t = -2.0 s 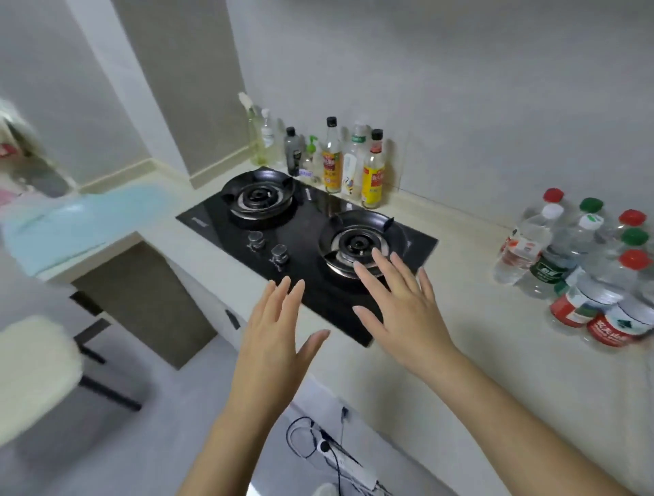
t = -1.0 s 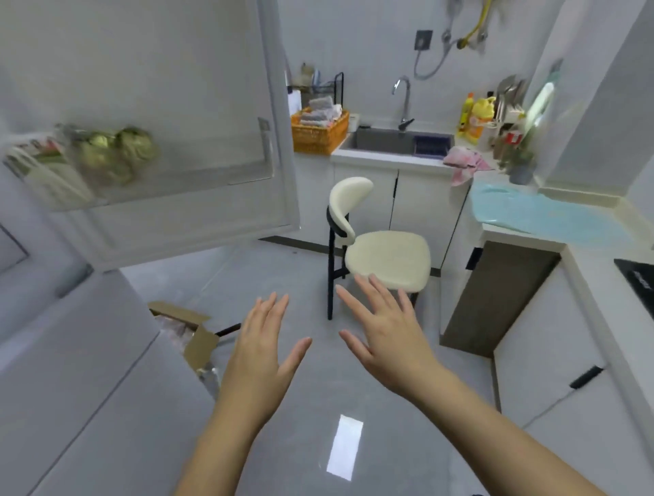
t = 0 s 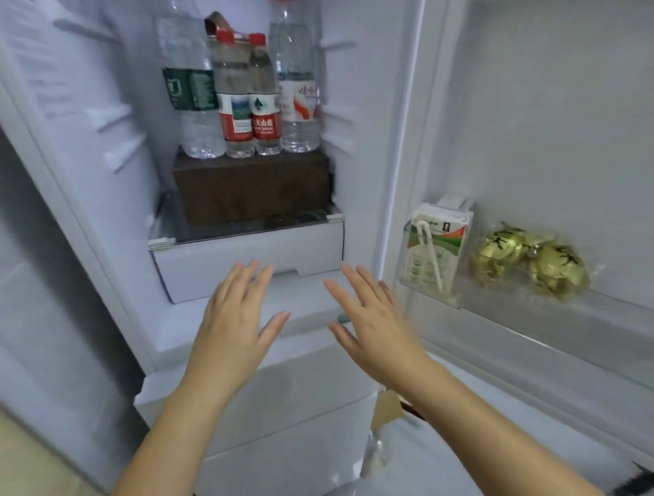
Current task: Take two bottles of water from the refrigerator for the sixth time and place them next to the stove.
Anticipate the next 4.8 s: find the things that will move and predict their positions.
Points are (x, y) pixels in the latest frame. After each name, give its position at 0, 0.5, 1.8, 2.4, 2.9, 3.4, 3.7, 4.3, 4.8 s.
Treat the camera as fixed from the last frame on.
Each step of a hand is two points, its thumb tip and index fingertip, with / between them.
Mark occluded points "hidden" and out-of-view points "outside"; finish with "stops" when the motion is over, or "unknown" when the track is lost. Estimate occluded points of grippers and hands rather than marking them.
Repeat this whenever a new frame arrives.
small red-capped water bottle with landscape label: (235, 97) (235, 97) (227, 88) (222, 82) (213, 102) (235, 214) (241, 247) (242, 247) (248, 256)
small red-capped water bottle with green mountain logo: (264, 97) (264, 97) (265, 93) (267, 94) (263, 111) (270, 217) (274, 242) (281, 248) (283, 249)
left hand: (287, 309)/(267, 268) (239, 212)/(222, 175) (236, 37)/(222, 21) (222, 19)/(224, 37) (217, 34)/(219, 51) (241, 179)/(240, 185) (249, 221)/(248, 224) (252, 232)/(244, 221) (265, 291)/(248, 266)
right hand: (331, 316)/(327, 272) (269, 208)/(269, 174) (266, 43)/(270, 23) (259, 27)/(262, 43) (252, 30)/(256, 54) (262, 176)/(268, 186) (269, 211)/(274, 219) (272, 242)/(279, 227) (275, 286)/(289, 260)

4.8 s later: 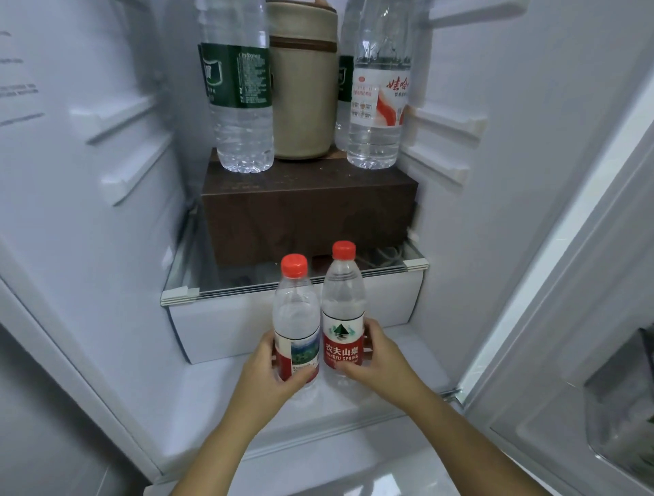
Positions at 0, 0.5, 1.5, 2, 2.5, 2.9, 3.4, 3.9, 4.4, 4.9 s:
small red-capped water bottle with landscape label: (296, 322) (277, 316) (355, 359) hidden hidden hidden hidden hidden hidden hidden
small red-capped water bottle with green mountain logo: (343, 310) (352, 308) (465, 401) hidden hidden hidden hidden hidden hidden hidden
left hand: (316, 370)/(294, 333) (298, 372)/(280, 336) (367, 427)/(348, 381) outside unknown
right hand: (331, 363)/(348, 320) (339, 365)/(353, 326) (400, 446)/(431, 401) outside unknown

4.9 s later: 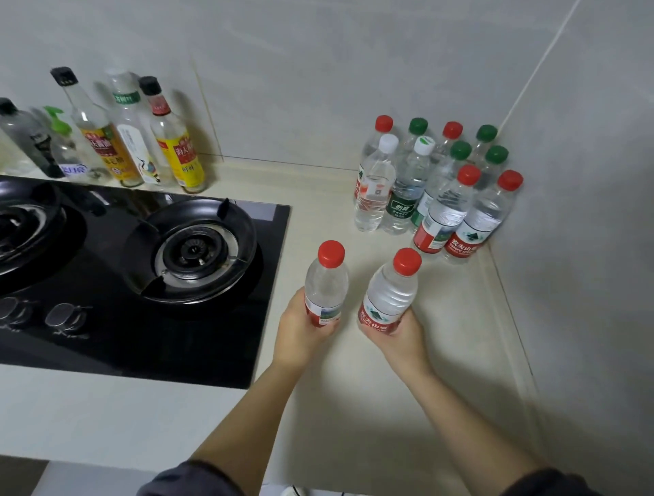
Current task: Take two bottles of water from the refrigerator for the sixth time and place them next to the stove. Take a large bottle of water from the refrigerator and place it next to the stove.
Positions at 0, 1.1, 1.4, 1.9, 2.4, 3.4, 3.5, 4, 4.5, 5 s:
small red-capped water bottle with landscape label: (326, 286) (378, 216) (381, 208) (379, 202) (380, 201) (378, 224) (378, 224) hidden hidden hidden
small red-capped water bottle with green mountain logo: (389, 292) (412, 224) (414, 212) (413, 207) (414, 208) (418, 230) (418, 230) hidden hidden hidden
left hand: (340, 318)/(323, 299) (378, 260)/(360, 242) (379, 253)/(361, 235) (373, 248)/(359, 229) (374, 247)/(360, 232) (196, 439)/(138, 393) outside/(85, 459) unknown
right hand: (359, 321)/(376, 304) (383, 267)/(403, 261) (393, 254)/(409, 263) (395, 250)/(406, 261) (398, 249)/(411, 256) (239, 401)/(234, 334) (208, 444)/(191, 370) outside unknown

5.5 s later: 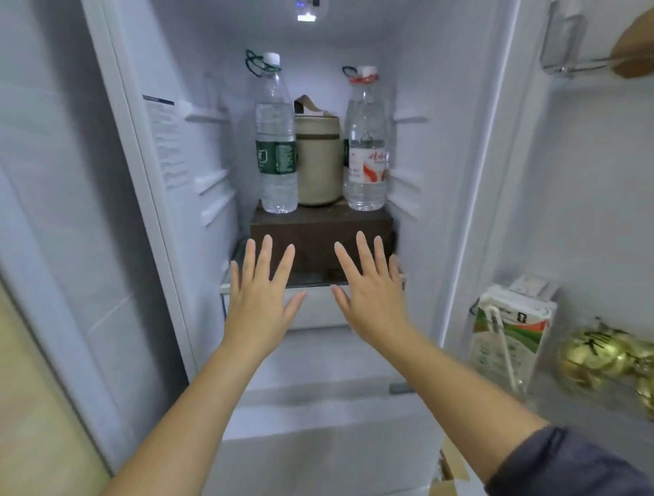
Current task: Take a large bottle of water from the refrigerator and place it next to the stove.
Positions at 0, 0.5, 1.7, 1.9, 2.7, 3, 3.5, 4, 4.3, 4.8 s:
large green-label water bottle with carry loop: (276, 140) (276, 140) (278, 146) (279, 147) (282, 147) (280, 146) (307, 142) (352, 167) (351, 168) (361, 172)
left hand: (300, 292)/(285, 249) (285, 197)/(268, 169) (291, 199)/(266, 181) (292, 200)/(268, 183) (297, 207)/(271, 186) (297, 209)/(272, 189) (303, 215)/(281, 187) (307, 215)/(300, 201) (304, 210)/(297, 199) (297, 210)/(294, 197)
right hand: (334, 283)/(341, 240) (304, 206)/(304, 176) (305, 209)/(309, 184) (312, 198)/(310, 173) (275, 143)/(291, 136) (263, 123)/(277, 116) (292, 97)/(315, 92) (386, 111)/(384, 118) (386, 111)/(387, 117) (407, 111)/(412, 115)

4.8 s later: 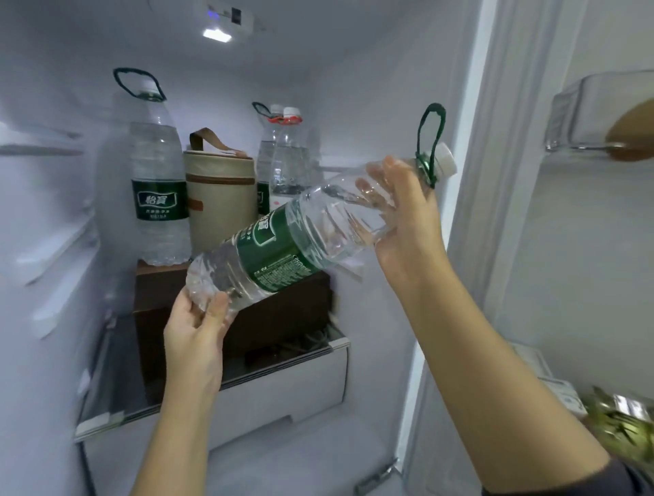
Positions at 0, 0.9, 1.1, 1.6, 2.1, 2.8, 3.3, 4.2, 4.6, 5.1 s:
large green-label water bottle with carry loop: (312, 231) outside outside hidden hidden hidden hidden hidden hidden hidden
left hand: (226, 289)/(213, 266) outside/(464, 463) outside outside unknown
right hand: (379, 164)/(381, 168) outside unknown

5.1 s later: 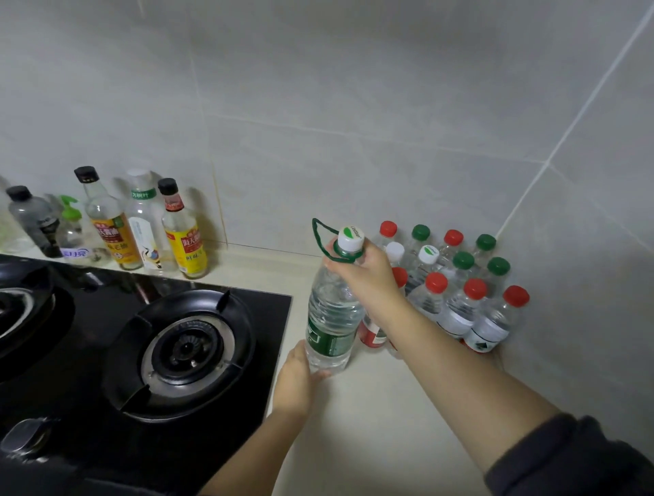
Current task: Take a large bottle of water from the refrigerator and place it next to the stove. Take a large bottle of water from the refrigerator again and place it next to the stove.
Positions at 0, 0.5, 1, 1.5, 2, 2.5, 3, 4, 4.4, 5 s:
large green-label water bottle with carry loop: (336, 305) (342, 265) (349, 243) (348, 242) (348, 242) (345, 245) (345, 245) hidden hidden hidden
left hand: (332, 372)/(321, 348) (329, 324)/(318, 308) (335, 300)/(325, 286) (336, 299)/(323, 286) (339, 295)/(325, 282) (332, 304)/(312, 265) (266, 378)/(238, 301) unknown
right hand: (322, 258)/(331, 246) (329, 215)/(338, 205) (339, 195)/(346, 188) (340, 195)/(345, 189) (333, 215)/(349, 194) (350, 231)/(375, 200) (323, 321)/(339, 270) unknown

